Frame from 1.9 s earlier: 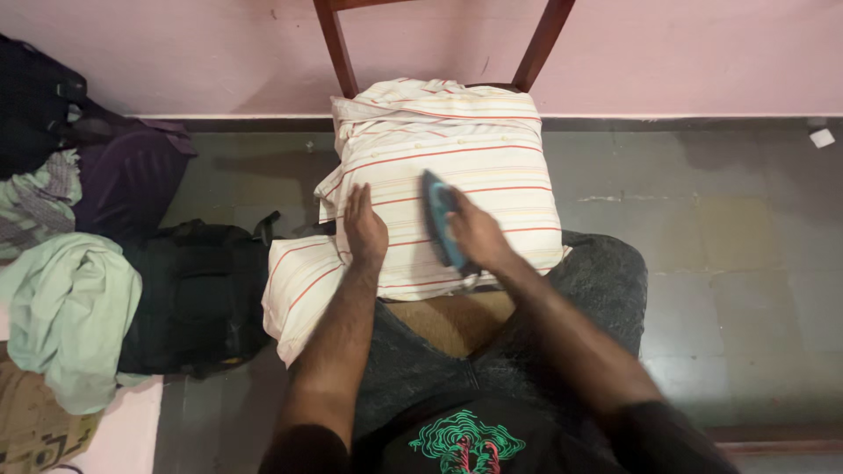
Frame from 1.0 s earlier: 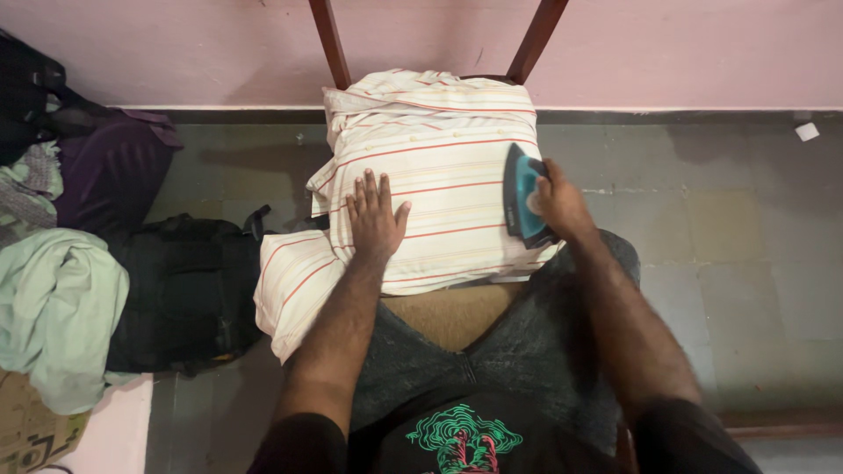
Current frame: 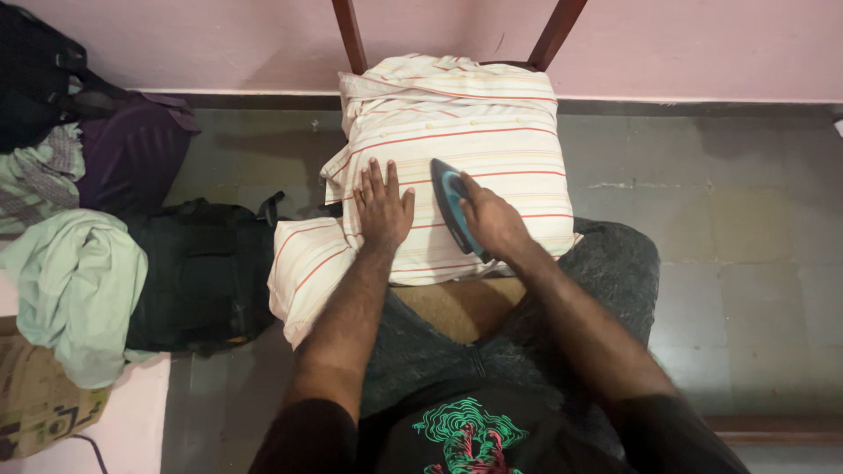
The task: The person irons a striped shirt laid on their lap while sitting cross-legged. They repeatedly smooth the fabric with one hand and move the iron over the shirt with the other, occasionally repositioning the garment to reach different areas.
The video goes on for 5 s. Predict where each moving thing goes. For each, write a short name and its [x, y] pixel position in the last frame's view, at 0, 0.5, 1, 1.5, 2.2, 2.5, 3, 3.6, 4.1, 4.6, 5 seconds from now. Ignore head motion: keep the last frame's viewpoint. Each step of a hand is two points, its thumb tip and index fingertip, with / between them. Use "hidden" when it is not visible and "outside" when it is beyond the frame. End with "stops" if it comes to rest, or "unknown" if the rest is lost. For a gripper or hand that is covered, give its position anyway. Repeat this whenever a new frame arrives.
teal and black iron: [456, 208] [551, 198] [561, 203] [521, 174] [514, 188] [491, 196] [463, 209] stops
left hand: [412, 193]/[390, 162] [412, 194]/[389, 163] [411, 194]/[389, 163] [410, 194]/[388, 162] [410, 195]/[387, 164] [410, 195]/[388, 163] [408, 193]/[388, 164] [407, 193]/[387, 163] [407, 195]/[387, 165] [396, 184]/[368, 155] [378, 138]/[389, 126]
right hand: [461, 200]/[464, 168] [571, 183]/[578, 168] [576, 193]/[589, 178] [530, 206]/[537, 178] [504, 231]/[508, 199] [496, 236]/[493, 206] [463, 254]/[467, 228] [518, 223]/[513, 206] [470, 133]/[470, 108] [505, 105]/[497, 104] [496, 172]/[492, 164]

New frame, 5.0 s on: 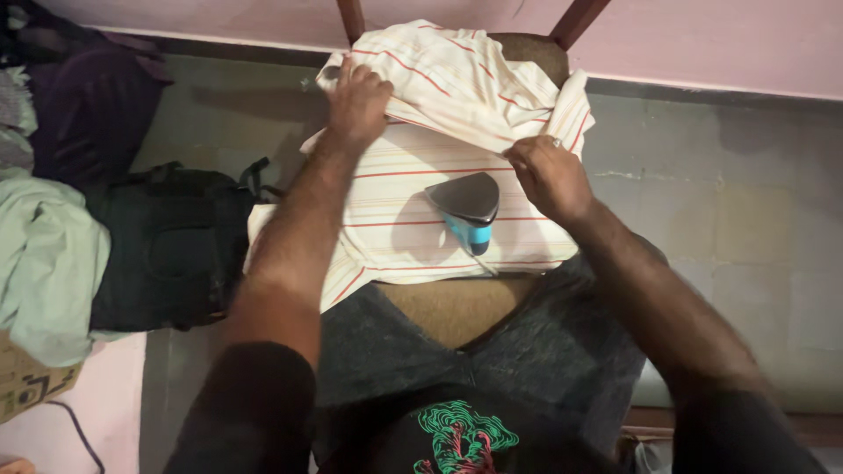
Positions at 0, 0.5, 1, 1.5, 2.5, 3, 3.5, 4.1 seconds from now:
white shirt with red stripes: [448, 155] [450, 153] [448, 154] [450, 152] [427, 171] [416, 187] [410, 177] [415, 163]
left hand: [378, 101]/[391, 88] [330, 133]/[335, 126] [327, 203]/[334, 196] [341, 60]/[335, 55] [344, 119]/[352, 115] [377, 178]/[384, 171] [368, 56]/[367, 45] [310, 36]/[304, 64]
right hand: [512, 163]/[509, 154] [609, 137]/[602, 130] [618, 194]/[600, 182] [578, 116]/[580, 83] [474, 75]/[485, 61] [420, 91]/[428, 92] [421, 104]/[409, 104] [515, 103]/[521, 74]

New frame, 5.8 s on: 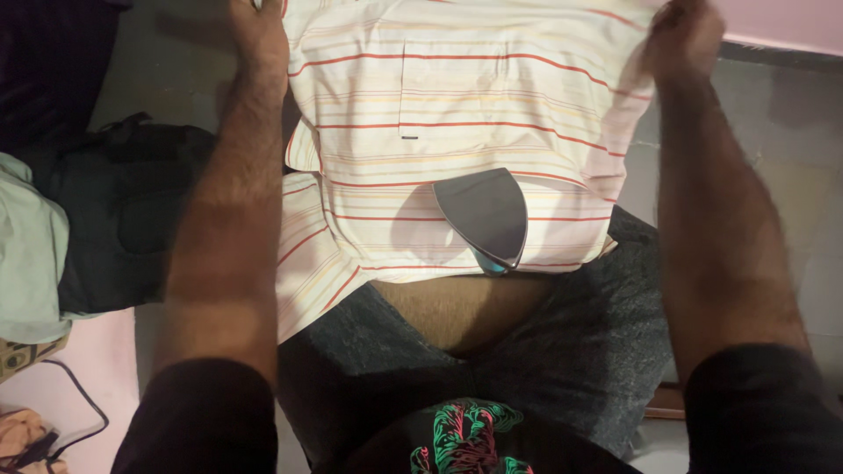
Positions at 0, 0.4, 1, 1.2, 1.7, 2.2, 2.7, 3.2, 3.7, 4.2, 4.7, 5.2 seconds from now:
teal and black iron: [485, 219] [485, 219] [485, 219] [485, 219] [485, 219] [485, 219] [485, 219] [463, 177] [378, 109] [417, 110] [526, 98] [593, 93]
white shirt with red stripes: [448, 138] [447, 134] [441, 148] [448, 146] [455, 145] [455, 141] [449, 151] [431, 162] [436, 151] [442, 128] [432, 132] [436, 138]
right hand: [664, 13]/[663, 20] [631, 43]/[644, 8] [593, 182]/[580, 158] [615, 187]/[610, 159] [617, 183]/[627, 160] [622, 187]/[623, 173] [546, 238]/[550, 209] [464, 255]/[466, 230] [368, 94]/[381, 110] [411, 99]/[421, 117] [545, 73]/[539, 89] [628, 65]/[615, 88]

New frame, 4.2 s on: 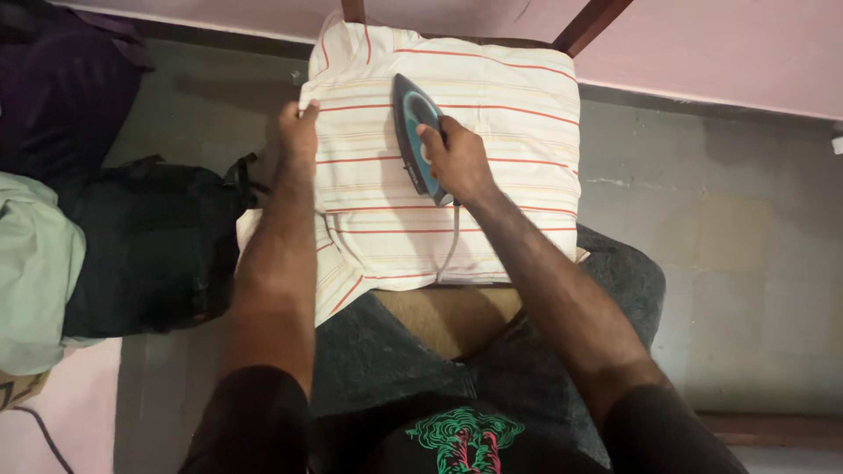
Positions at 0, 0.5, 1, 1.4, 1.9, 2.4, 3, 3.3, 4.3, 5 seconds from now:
teal and black iron: [423, 138] [509, 132] [562, 129] [581, 134] [593, 136] [508, 169] [504, 202] [505, 203] [482, 136] [599, 151]
left hand: [317, 104]/[313, 115] [307, 101]/[296, 108] [404, 117]/[377, 76] [435, 141]/[404, 88] [418, 125]/[377, 84] [413, 210]/[404, 172] [358, 212]/[361, 207] [353, 208]/[358, 205] [409, 117]/[392, 83] [388, 99]/[357, 73]
right hand: [422, 126]/[427, 142] [524, 110]/[520, 124] [587, 105]/[578, 123] [616, 111]/[603, 122] [625, 117]/[613, 128] [529, 156]/[521, 167] [527, 195]/[519, 208] [524, 195]/[518, 208] [500, 126]/[498, 115] [638, 140]/[628, 142]

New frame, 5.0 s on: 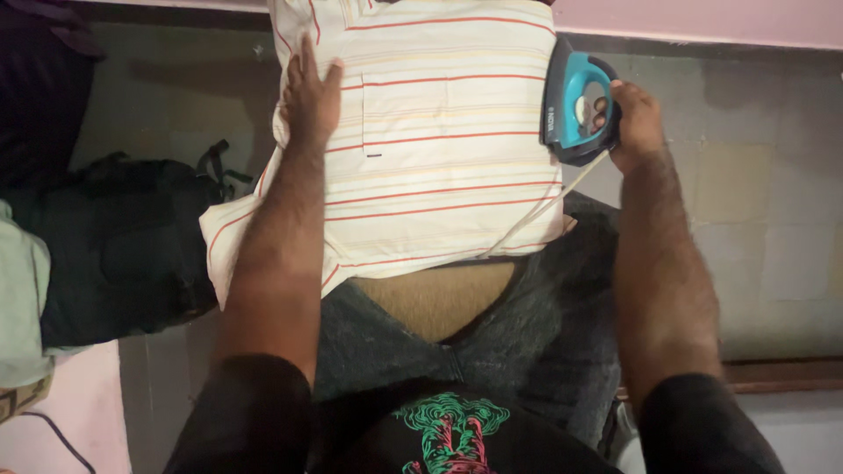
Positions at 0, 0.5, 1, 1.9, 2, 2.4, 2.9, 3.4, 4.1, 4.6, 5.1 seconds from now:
teal and black iron: [577, 103] [479, 120] [509, 112] [385, 144] [372, 142] [365, 112] [355, 136] [361, 120] [449, 53] [548, 51] [425, 94]
left hand: [340, 65]/[304, 38] [340, 113]/[305, 85] [372, 137]/[321, 104] [330, 146]/[294, 128] [327, 149]/[290, 132] [328, 153]/[298, 132] [328, 151]/[298, 135] [328, 148]/[298, 133] [330, 146]/[298, 135] [339, 143]/[299, 123] [399, 96]/[373, 49]
right hand: [616, 86]/[606, 89] [496, 125]/[496, 102] [524, 100]/[533, 83] [399, 146]/[415, 121] [383, 142]/[401, 117] [373, 112]/[392, 91] [362, 142]/[384, 113] [370, 123]/[395, 99] [442, 14]/[476, 7] [553, 5]/[568, 25] [432, 77]/[451, 75]

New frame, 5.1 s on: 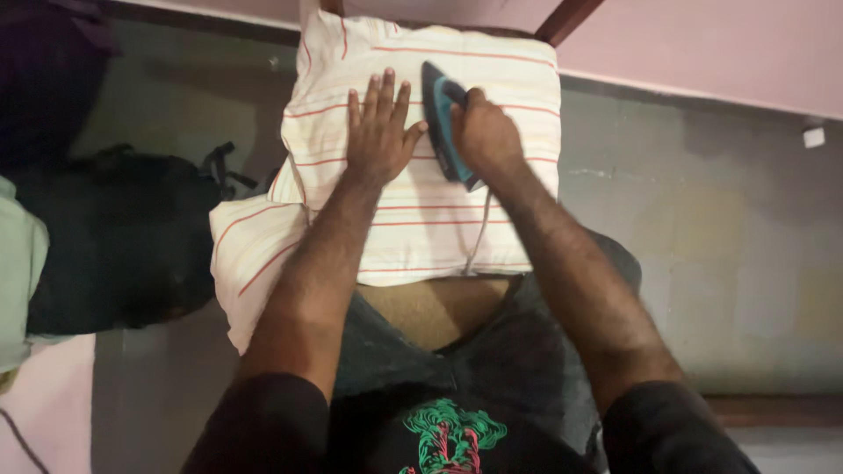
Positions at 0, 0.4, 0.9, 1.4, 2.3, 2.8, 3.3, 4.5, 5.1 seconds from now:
teal and black iron: [449, 124] [535, 119] [578, 136] [523, 123] [539, 115] [570, 95] [530, 92] [579, 138] [498, 145]
left hand: [425, 123]/[405, 79] [428, 131]/[407, 83] [431, 134]/[397, 82] [359, 72]/[321, 60] [342, 45]/[334, 50] [330, 53]/[326, 71] [276, 42]/[272, 43] [409, 128]/[379, 88] [351, 142]/[315, 113]
right hand: [458, 109]/[474, 109] [549, 96]/[563, 101] [597, 109]/[600, 126] [547, 111]/[536, 114] [556, 81]/[549, 93] [591, 61]/[586, 71] [543, 89]/[534, 76] [608, 125]/[605, 108] [514, 153]/[518, 116]

